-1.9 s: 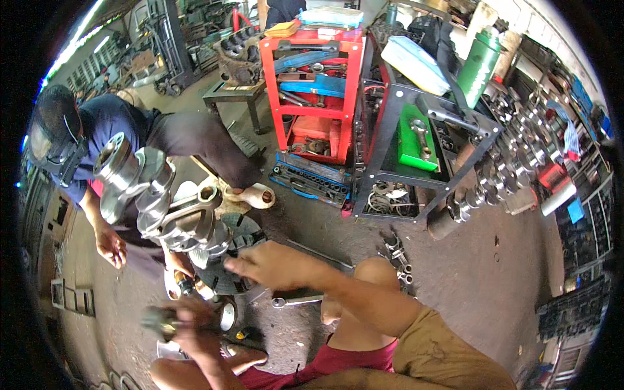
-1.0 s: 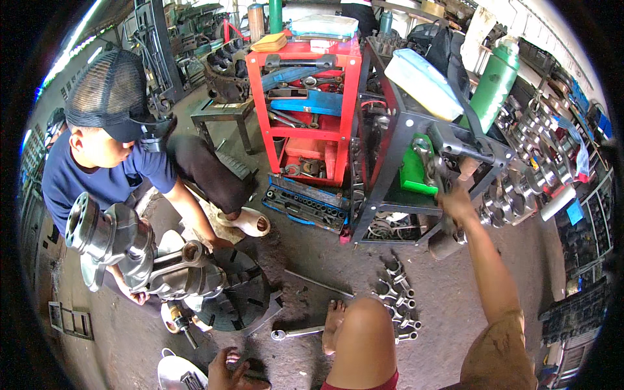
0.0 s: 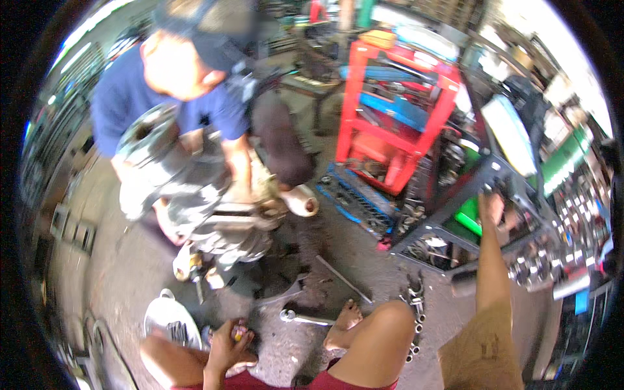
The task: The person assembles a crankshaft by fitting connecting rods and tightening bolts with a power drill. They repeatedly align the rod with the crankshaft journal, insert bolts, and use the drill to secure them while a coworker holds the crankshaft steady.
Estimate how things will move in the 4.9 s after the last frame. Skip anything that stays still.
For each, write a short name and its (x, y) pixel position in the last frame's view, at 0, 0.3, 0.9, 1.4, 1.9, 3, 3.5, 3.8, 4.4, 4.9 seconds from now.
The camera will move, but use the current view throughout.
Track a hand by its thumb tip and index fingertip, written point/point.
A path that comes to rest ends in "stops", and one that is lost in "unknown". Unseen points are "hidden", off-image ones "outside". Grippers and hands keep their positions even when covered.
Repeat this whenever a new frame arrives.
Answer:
left hand: (252, 338)/(242, 322) (217, 327)/(208, 312) (207, 307)/(202, 289) (213, 299)/(204, 285) (217, 299)/(207, 286) (216, 300)/(207, 284) (215, 299)/(206, 284) (214, 299)/(206, 282) (135, 258)/(142, 250) (119, 268)/(134, 253)
right hand: (479, 193)/(490, 195) (480, 213)/(483, 207) (293, 254)/(300, 224) (285, 253)/(291, 219) (286, 257)/(288, 227) (291, 269)/(292, 239) (291, 268)/(289, 239) (289, 272)/(289, 241) (295, 270)/(294, 240) (286, 266)/(288, 230)

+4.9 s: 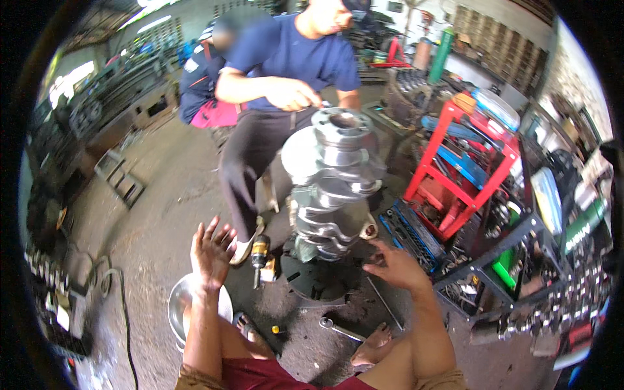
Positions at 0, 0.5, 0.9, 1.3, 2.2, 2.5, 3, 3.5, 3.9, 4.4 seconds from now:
left hand: (198, 226)/(218, 218) (211, 230)/(220, 226) (211, 230)/(218, 227) (218, 211)/(220, 204) (383, 120)/(369, 101) (382, 117)/(368, 98) (378, 115)/(367, 92) (379, 115)/(368, 93) (382, 114)/(369, 96) (382, 110)/(366, 93)
right hand: (365, 269)/(372, 241) (359, 264)/(366, 236) (351, 273)/(355, 249) (338, 279)/(341, 255) (361, 267)/(367, 250) (358, 267)/(362, 248) (402, 204)/(389, 201) (349, 267)/(352, 249) (350, 269)/(355, 251) (365, 248)/(373, 234)

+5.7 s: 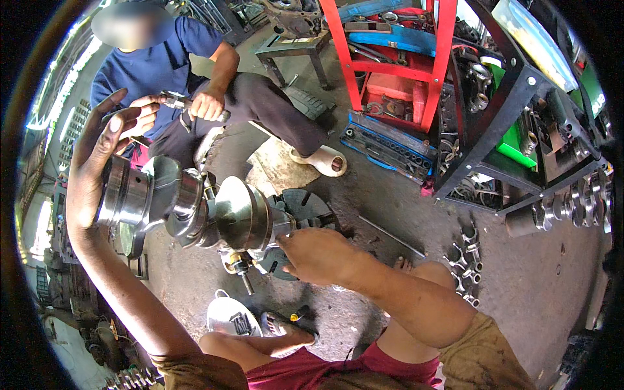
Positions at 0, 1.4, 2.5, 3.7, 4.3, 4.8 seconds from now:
left hand: (117, 117)/(124, 97) (190, 83)/(190, 72) (185, 97)/(180, 98) (176, 106)/(180, 101) (168, 112)/(167, 100) (161, 103)/(164, 98)
right hand: (289, 269)/(289, 247) (333, 225)/(330, 207) (301, 246)/(297, 222) (310, 233)/(309, 195) (327, 131)/(299, 141) (325, 126)/(297, 137)

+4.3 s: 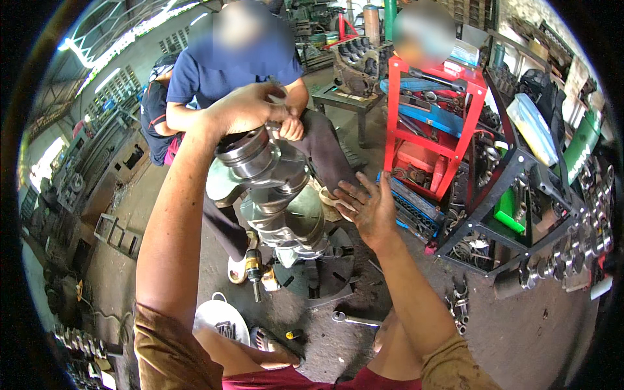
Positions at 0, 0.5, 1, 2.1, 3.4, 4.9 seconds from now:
left hand: (293, 113)/(281, 104) (294, 104)/(279, 101) (284, 107)/(278, 99) (291, 107)/(282, 104) (302, 117)/(289, 104) (313, 105)/(294, 101)
right hand: (387, 173)/(357, 176) (386, 169)/(355, 173) (380, 173)/(349, 178) (513, 211)/(512, 211) (354, 269)/(358, 247) (349, 272)/(354, 249)

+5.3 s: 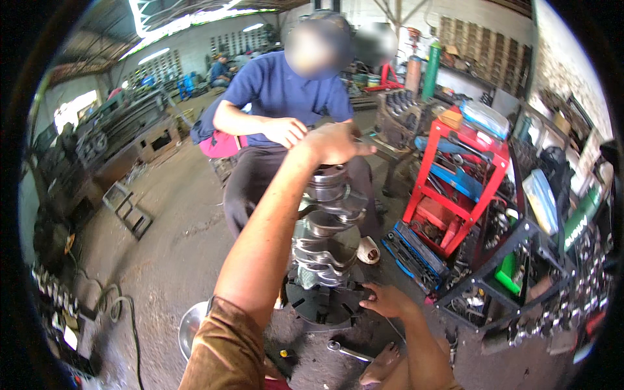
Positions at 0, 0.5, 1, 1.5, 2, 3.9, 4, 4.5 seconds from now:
left hand: (373, 151)/(354, 139) (360, 147)/(347, 136) (362, 148)/(346, 136) (368, 149)/(348, 133) (374, 150)/(353, 136) (211, 263)/(208, 255) (218, 242)/(216, 233) (249, 164)/(255, 167)
right hand: (361, 306)/(366, 284) (344, 305)/(349, 284) (343, 305)/(346, 284) (347, 306)/(351, 285) (352, 305)/(357, 285) (352, 304)/(357, 283) (349, 302)/(359, 284) (368, 292)/(375, 274)

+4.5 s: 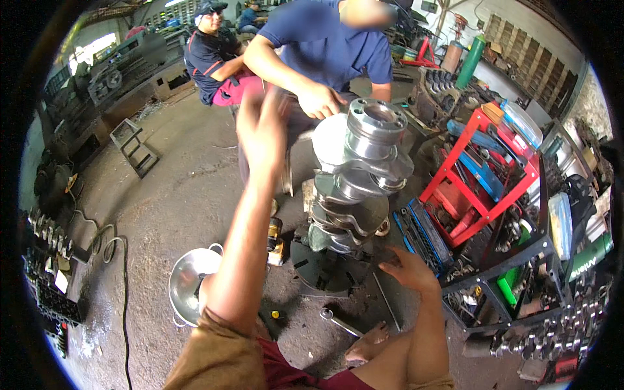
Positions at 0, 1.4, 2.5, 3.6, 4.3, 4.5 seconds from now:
steel connecting rod with cap: hidden hidden hidden (420, 177) (414, 194) (413, 193)
steel connecting rod: hidden (309, 191) (383, 214) hidden (382, 211) (382, 211)
left hand: (283, 101)/(289, 107) (314, 192)/(325, 193) (293, 199)/(291, 211) (336, 111)/(348, 107) (333, 115)/(351, 105) (329, 114)/(344, 107)
right hand: (380, 267)/(389, 249) (392, 259)/(402, 243) (391, 213)/(396, 213) (370, 201)/(389, 193) (399, 186)/(415, 195) (406, 180)/(421, 194)

